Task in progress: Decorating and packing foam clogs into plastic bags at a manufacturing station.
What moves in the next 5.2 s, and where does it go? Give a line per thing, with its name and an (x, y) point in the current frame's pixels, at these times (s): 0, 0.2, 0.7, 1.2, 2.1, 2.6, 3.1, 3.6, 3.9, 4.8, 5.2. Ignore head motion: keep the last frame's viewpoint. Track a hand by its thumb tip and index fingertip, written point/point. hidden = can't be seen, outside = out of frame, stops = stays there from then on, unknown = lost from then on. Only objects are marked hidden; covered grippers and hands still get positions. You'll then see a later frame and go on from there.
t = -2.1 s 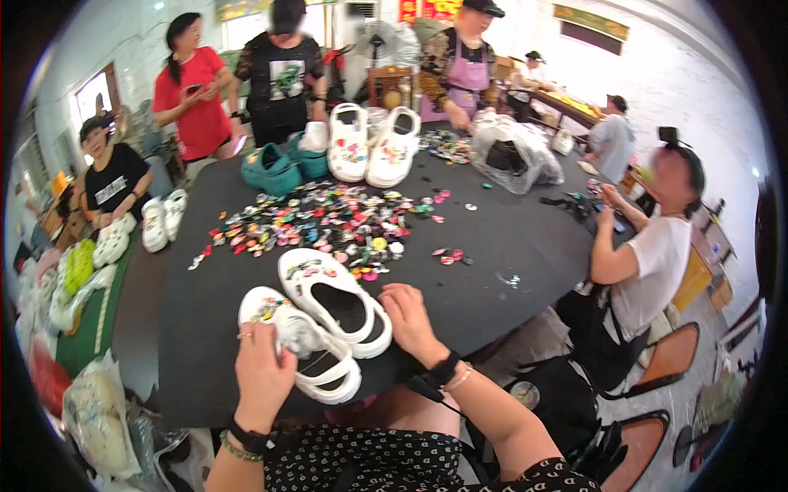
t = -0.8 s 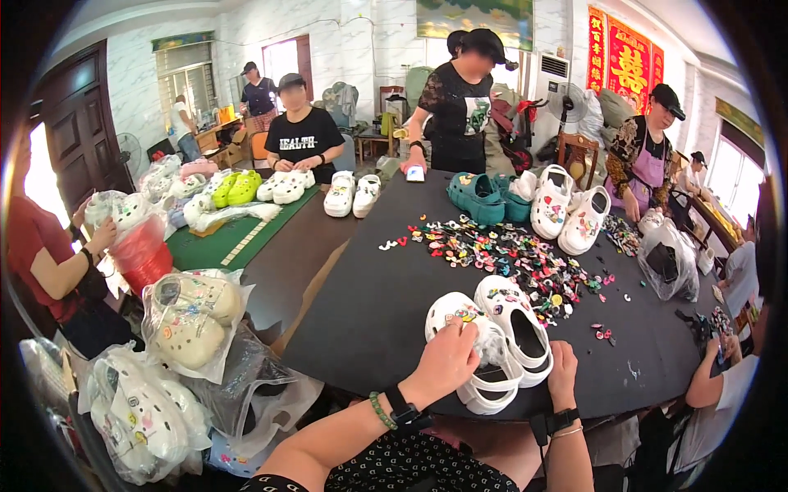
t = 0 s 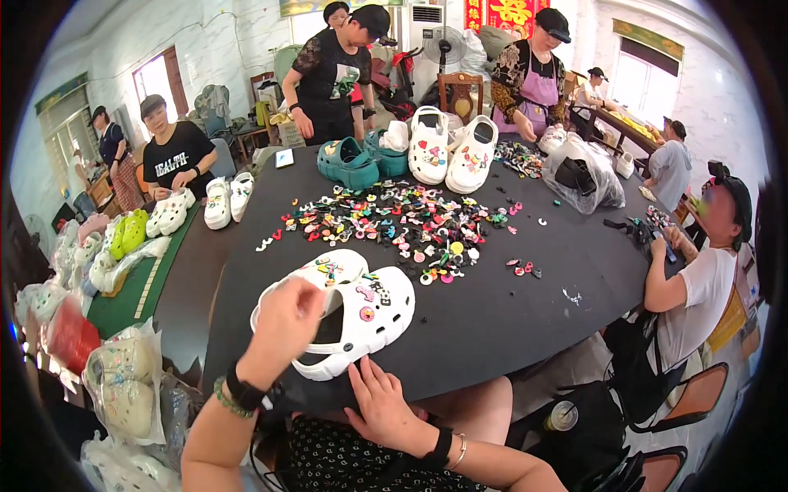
white foam clog with pink charms: (357, 325) (357, 324) (362, 322) (356, 323) (357, 323) (354, 327) (362, 329) (359, 327) (361, 330) (348, 343) (348, 343)
left hand: (316, 299)/(316, 293) (345, 299)/(357, 305) (374, 302)/(382, 294) (374, 303)/(382, 299) (380, 301)/(389, 299) (385, 306)/(393, 302) (395, 308)/(403, 304) (399, 316)/(392, 322) (385, 320)/(366, 320) (327, 307)/(298, 299) (329, 307)/(300, 295)
right hand: (348, 408)/(358, 363) (369, 395)/(364, 372) (388, 338)/(398, 296) (387, 316)/(395, 297) (419, 294)/(422, 266) (392, 308)/(391, 291) (435, 267)/(431, 263) (441, 318)/(445, 292) (437, 335)/(440, 310) (434, 341)/(436, 310) (421, 348)/(418, 316)

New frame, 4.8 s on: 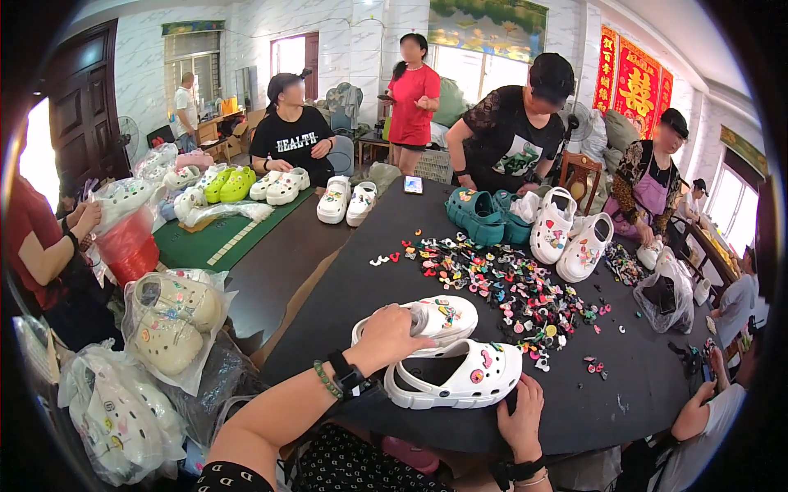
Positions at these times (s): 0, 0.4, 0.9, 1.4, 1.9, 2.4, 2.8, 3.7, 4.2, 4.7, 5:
white foam clog with colorful charms: (421, 325) (421, 324) (431, 318) (439, 324) (442, 329) (431, 328) (426, 325) (442, 328) (441, 330) (449, 333) (449, 333)
left hand: (433, 344)/(405, 326) (431, 344)/(406, 323) (419, 347)/(415, 338) (422, 352)/(425, 343) (432, 353)/(429, 347) (417, 350)/(414, 341) (419, 350)/(414, 344) (426, 352)/(422, 347) (422, 349)/(416, 337) (431, 381)/(429, 375) (462, 369)/(458, 377)
right hand: (501, 406)/(516, 380) (489, 408)/(500, 380) (517, 393)/(514, 377) (470, 352)/(484, 325) (467, 347)/(472, 325) (456, 329)/(460, 323) (457, 324)/(462, 326) (532, 344)/(528, 330) (514, 382)/(515, 370) (550, 366)/(554, 362) (540, 351)/(546, 347)

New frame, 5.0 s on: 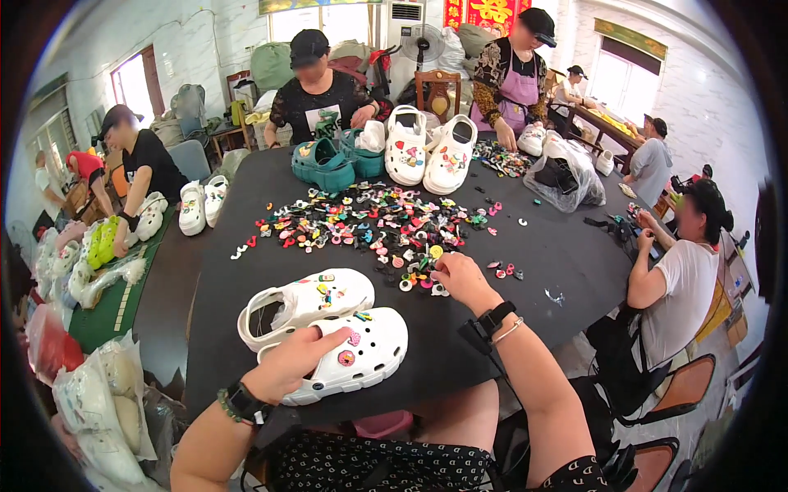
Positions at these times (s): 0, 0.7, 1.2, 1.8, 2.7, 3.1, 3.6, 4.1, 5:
white foam clog with colorful charms: (308, 304) (302, 305) (290, 307) (125, 306) (116, 329) stops
white foam clog with pink charms: (337, 354) (334, 359) (327, 350) (151, 295) (153, 302) stops
white foam clog with red and blue charms: hidden (110, 460) (110, 460) (110, 460) (111, 456) (91, 450) (97, 449) (111, 435) (336, 363)
white foam clog with green and blue charms: hidden (80, 402) (80, 402) (80, 402) (84, 404) (85, 398) (85, 396) (57, 372) (267, 340)
clear plastic shoe bag: hidden (94, 429) (94, 429) (94, 429) (94, 427) (92, 423) (92, 416) (78, 399) (304, 349)
left hand: (343, 332)/(349, 339) (301, 339)/(277, 320) (293, 338)/(289, 319) (141, 304)/(135, 306) (113, 420)/(90, 376) (139, 416)/(106, 372) (144, 413)/(113, 374) (92, 406)/(71, 363) (281, 453)/(307, 447)
right hand: (434, 275)/(440, 269) (433, 330)/(433, 317) (435, 329)/(433, 320) (433, 327)/(430, 319) (432, 334)/(430, 324) (433, 334)/(430, 325) (433, 334)/(431, 324) (432, 334)/(431, 326) (432, 314)/(429, 302)

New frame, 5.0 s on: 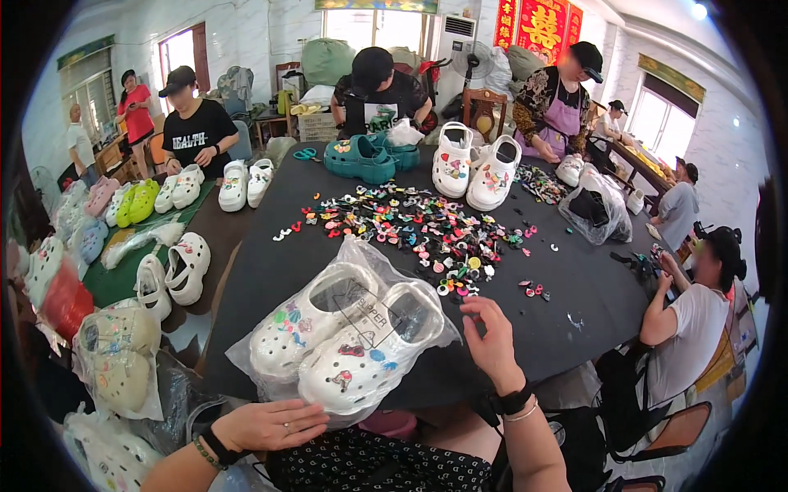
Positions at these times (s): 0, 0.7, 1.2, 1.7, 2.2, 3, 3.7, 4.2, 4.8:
white foam clog with red and blue charms: (369, 353) (346, 381) (349, 389) (393, 407) (414, 318) (379, 339) stops
white foam clog with green and blue charms: (310, 320) (304, 323) (305, 326) (350, 332) (423, 255) (408, 288) stops
clear plastic shoe bag: (342, 335) (325, 353) (325, 353) (362, 362) (204, 324) (263, 363) (280, 374) (331, 418) (358, 343)
left hand: (297, 433)/(325, 431) (245, 422)/(266, 408) (243, 367)/(229, 351) (242, 355)/(239, 354) (111, 351)/(111, 342) (203, 422)/(220, 398) (291, 405)/(306, 379) (329, 462)/(347, 451) (317, 428)/(317, 363)
right hand: (467, 319)/(467, 307) (393, 336)/(359, 313) (380, 336)/(373, 327) (454, 344)/(434, 332) (474, 301)/(476, 293) (316, 433)/(295, 344) (330, 432)/(309, 412) (350, 482)/(317, 467) (387, 383)/(387, 348)

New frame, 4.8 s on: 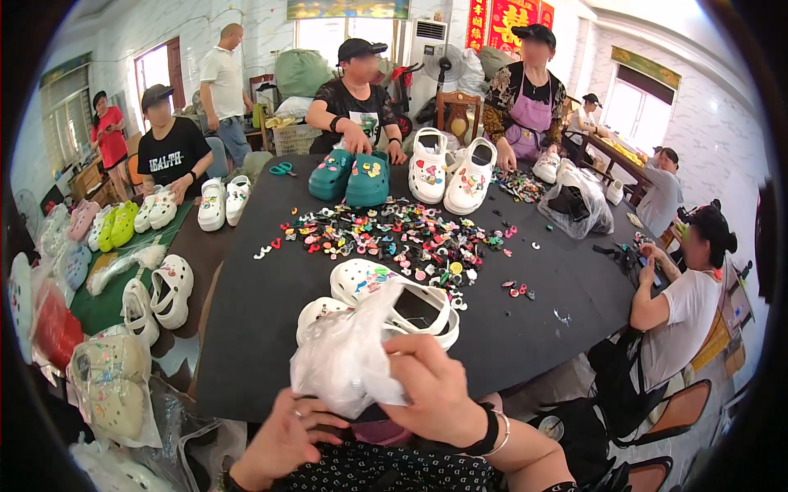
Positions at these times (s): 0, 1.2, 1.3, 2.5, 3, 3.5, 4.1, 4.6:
white foam clog with red and blue charms: (330, 322) (330, 322) (330, 322) (358, 348) (354, 350) (355, 348) (365, 351) (333, 328)
white foam clog with green and blue charms: (396, 299) (396, 299) (396, 299) (396, 299) (396, 299) (393, 291) (398, 298) (394, 316)
clear plastic shoe bag: (347, 357) (473, 300) (478, 298) (384, 358) (382, 359) (281, 317) stops
left hand: (315, 444)/(309, 379) (399, 399)/(376, 346) (402, 398)/(379, 349) (424, 427)/(426, 411) (416, 428)/(425, 402) (412, 424)/(424, 396) (404, 422)/(375, 359) (315, 389)/(318, 347)
right hand: (380, 395)/(376, 362) (485, 334)/(509, 303) (485, 332)/(510, 302) (375, 354)/(379, 346) (396, 379)/(381, 339) (384, 336)/(373, 316) (466, 322)/(446, 302) (416, 370)/(421, 349)

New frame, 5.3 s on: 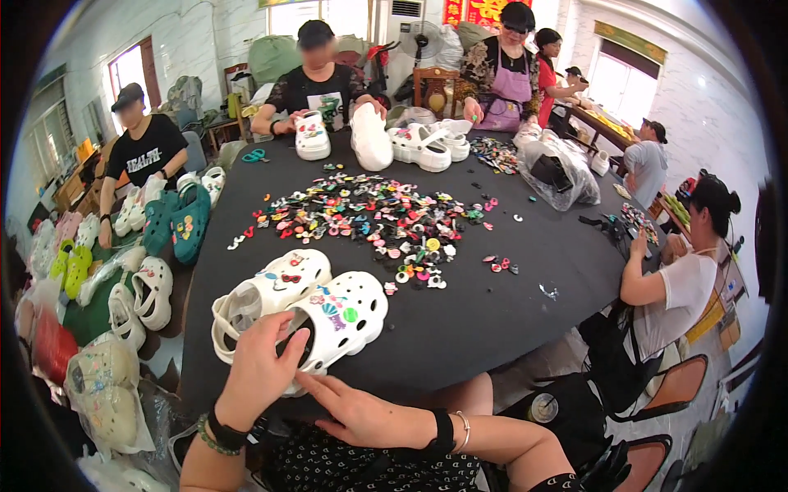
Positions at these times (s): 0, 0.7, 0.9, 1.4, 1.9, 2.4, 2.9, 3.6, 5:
left hand: (305, 339)/(292, 321) (319, 302)/(333, 298) (322, 294)/(340, 294) (346, 320)/(354, 307) (361, 335)/(367, 310) (367, 341)/(369, 317) (373, 352)/(373, 330) (368, 365)/(360, 331) (361, 360)/(356, 324)
right hand: (321, 421)/(301, 369) (442, 311)/(441, 292) (439, 295)/(436, 270) (445, 279)/(448, 273) (389, 306)/(382, 298) (385, 309)/(387, 301) (387, 320)/(372, 273) (385, 327)/(362, 281) (392, 331)/(386, 311)

